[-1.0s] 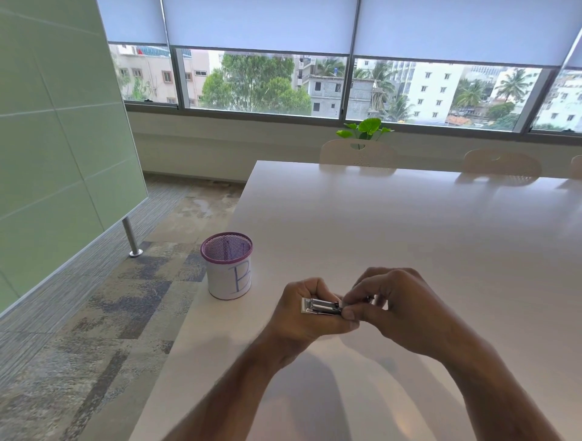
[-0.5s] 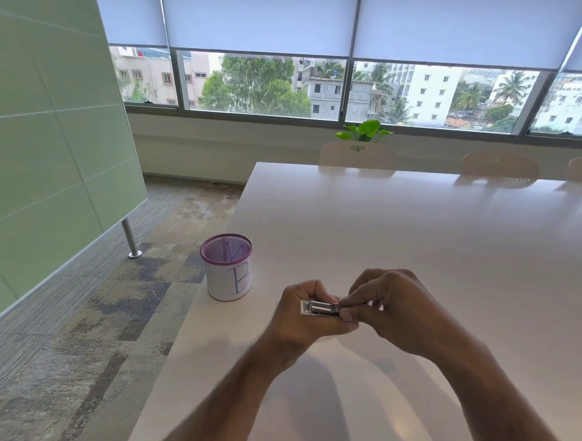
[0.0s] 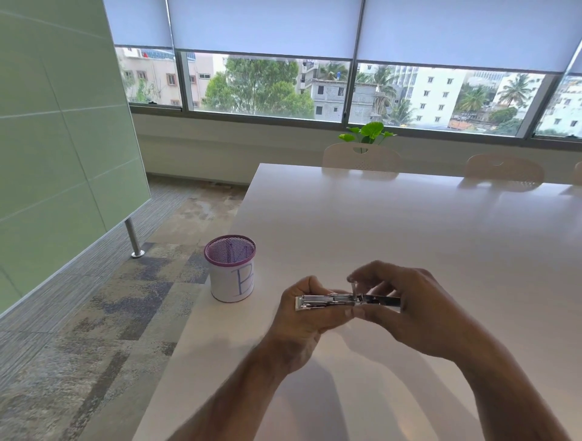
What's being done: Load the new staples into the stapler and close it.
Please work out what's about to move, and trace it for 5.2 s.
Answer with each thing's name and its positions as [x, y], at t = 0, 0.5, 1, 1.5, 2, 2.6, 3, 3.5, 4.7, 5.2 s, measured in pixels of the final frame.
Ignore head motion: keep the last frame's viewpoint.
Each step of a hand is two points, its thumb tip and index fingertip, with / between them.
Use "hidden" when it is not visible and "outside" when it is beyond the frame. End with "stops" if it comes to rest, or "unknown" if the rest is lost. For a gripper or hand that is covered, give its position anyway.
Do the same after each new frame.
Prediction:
small blue and silver stapler: [346, 301] [352, 309] [349, 310] [347, 304] [357, 318] [352, 308] [336, 313] [310, 320] [304, 320] [304, 320]
left hand: [355, 314]/[332, 300] [343, 305]/[347, 301] [336, 291]/[344, 302] [334, 308]/[337, 293] [334, 313]/[335, 304] [339, 309]/[342, 303] [279, 265]/[334, 280] [266, 263]/[308, 300] [260, 265]/[305, 300] [259, 264]/[305, 300]
right hand: [353, 308]/[352, 285] [364, 314]/[362, 308] [363, 315]/[356, 308] [364, 314]/[359, 310] [382, 327]/[380, 300] [345, 312]/[344, 314] [327, 320]/[321, 320] [302, 330]/[296, 332] [295, 330]/[290, 327] [295, 330]/[288, 327]

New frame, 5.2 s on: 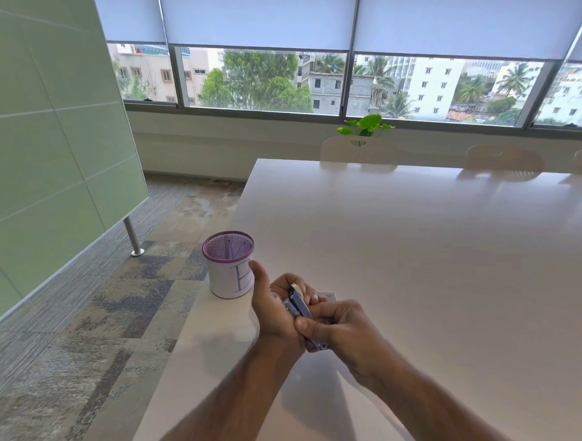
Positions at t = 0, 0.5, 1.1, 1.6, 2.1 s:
small blue and silver stapler: [304, 315] [308, 315] [316, 326] [332, 340] [330, 336]
left hand: [258, 260]/[304, 295] [263, 255]/[310, 291] [309, 258]/[318, 297] [299, 285]/[297, 280] [296, 290]/[294, 276]
right hand: [295, 324]/[288, 322] [296, 321]/[291, 321] [301, 330]/[309, 331] [325, 339]/[344, 344] [324, 334]/[352, 340]

